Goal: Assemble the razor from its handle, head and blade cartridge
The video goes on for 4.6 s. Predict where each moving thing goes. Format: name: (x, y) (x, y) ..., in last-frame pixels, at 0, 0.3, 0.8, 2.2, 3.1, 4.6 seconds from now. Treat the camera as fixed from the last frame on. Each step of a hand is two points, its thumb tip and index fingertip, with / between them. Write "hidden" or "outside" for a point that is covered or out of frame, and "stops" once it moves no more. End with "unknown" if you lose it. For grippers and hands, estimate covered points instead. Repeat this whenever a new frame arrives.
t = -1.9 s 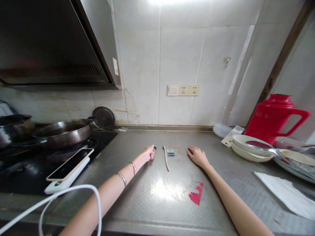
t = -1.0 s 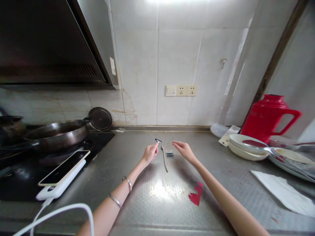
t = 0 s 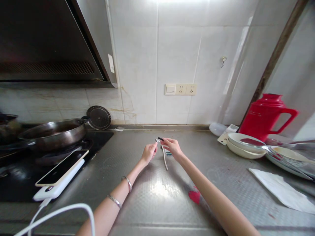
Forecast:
razor handle: (156, 144) (154, 144) (154, 143) (159, 148) (160, 148) (161, 150)
white toothbrush: (164, 159) (164, 159) (164, 158) (171, 141) (173, 143) (173, 143)
dark razor blade head: (160, 139) (158, 142) (154, 146) stops
left hand: (157, 142)/(156, 151) (155, 141)/(154, 150) (155, 141)/(155, 150) (162, 150)/(160, 148) (164, 149)/(160, 149) (165, 150)/(163, 149)
right hand: (163, 139)/(160, 139) (157, 142)/(155, 142) (162, 143)/(161, 141) (175, 144)/(173, 143) stops

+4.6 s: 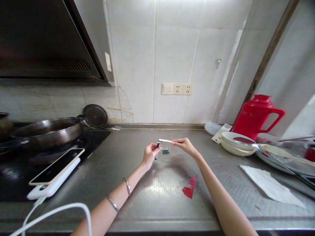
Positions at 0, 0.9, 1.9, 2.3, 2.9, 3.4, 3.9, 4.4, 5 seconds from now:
white toothbrush: (169, 141) (170, 142) (170, 143) (170, 144) (170, 143) (170, 142) (170, 141) (171, 142) (173, 132)
right hand: (173, 143)/(170, 143) (173, 145)/(171, 144) (174, 145)/(171, 145) (174, 145)/(172, 145) (174, 145)/(172, 144) (174, 143)/(172, 143) (174, 144)/(171, 143) (174, 144)/(172, 144) (175, 140)/(173, 134)

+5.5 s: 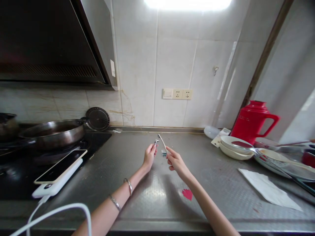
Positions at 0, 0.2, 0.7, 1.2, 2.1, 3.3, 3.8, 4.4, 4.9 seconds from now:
white toothbrush: (164, 144) (162, 155) (161, 157) (166, 152) (167, 149) (166, 153) (164, 153) (170, 139) (172, 139)
left hand: (156, 145)/(158, 147) (156, 145)/(157, 146) (158, 146)/(159, 147) (159, 146)/(160, 147) stops
right hand: (166, 155)/(165, 147) (163, 166)/(164, 156) (163, 166)/(164, 157) (165, 164)/(167, 155) (167, 163)/(168, 154) (167, 165)/(165, 157) (166, 164)/(165, 156) (172, 148)/(170, 143) (175, 140)/(177, 149)

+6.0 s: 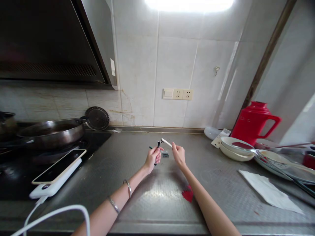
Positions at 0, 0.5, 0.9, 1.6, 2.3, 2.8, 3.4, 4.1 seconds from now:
white toothbrush: (169, 144) (168, 145) (168, 145) (174, 142) (171, 146) (174, 138) (167, 151) (161, 156)
right hand: (173, 144)/(175, 153) (172, 144)/(174, 153) (173, 143)/(175, 152) (180, 139)/(185, 148) (176, 141)/(182, 150) (175, 143)/(173, 147) (167, 162)/(165, 166) (163, 164)/(159, 168)

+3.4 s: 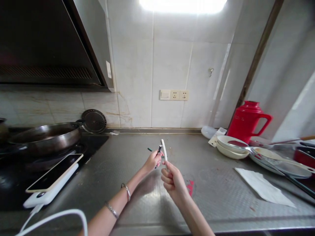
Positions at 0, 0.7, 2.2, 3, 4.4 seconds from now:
white toothbrush: (165, 153) (159, 158) (171, 135) (166, 148) (165, 146)
left hand: (163, 153)/(162, 156) (160, 150)/(160, 154) (158, 150)/(156, 154) (160, 153)/(159, 157) (161, 151)/(159, 156)
right hand: (165, 164)/(164, 168) (161, 166)/(158, 171) (172, 142)/(171, 145) (170, 147)/(174, 154) (169, 145)/(172, 151)

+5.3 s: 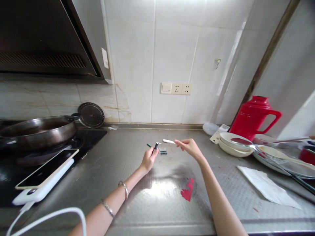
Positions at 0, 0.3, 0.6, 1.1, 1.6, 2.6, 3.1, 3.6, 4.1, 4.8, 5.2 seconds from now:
razor handle: (155, 148) (156, 150) (157, 150) (157, 151) (155, 149) (151, 146) (152, 146) (149, 143) (154, 148) (147, 139) (145, 139)
white toothbrush: (172, 142) (171, 146) (169, 147) (171, 148) (171, 149) (155, 158) (159, 156) (168, 150) (165, 147) (173, 142) (168, 149)
left hand: (159, 150)/(158, 154) (160, 153)/(159, 156) (160, 153)/(159, 156) (161, 154)/(159, 157) (158, 151)/(157, 156) (155, 147)/(155, 152) (156, 147)/(154, 152) (152, 144)/(153, 148) (158, 148)/(156, 153) (150, 140)/(152, 146) (148, 139)/(149, 144)
right hand: (175, 140)/(177, 148) (174, 143)/(178, 152) (172, 143)/(176, 152) (173, 146)/(175, 154) (174, 145)/(177, 153) (156, 167)/(153, 166) (158, 167)/(155, 164) (168, 156)/(166, 158) (168, 147)/(174, 155) (174, 144)/(173, 149) (166, 146)/(167, 155)

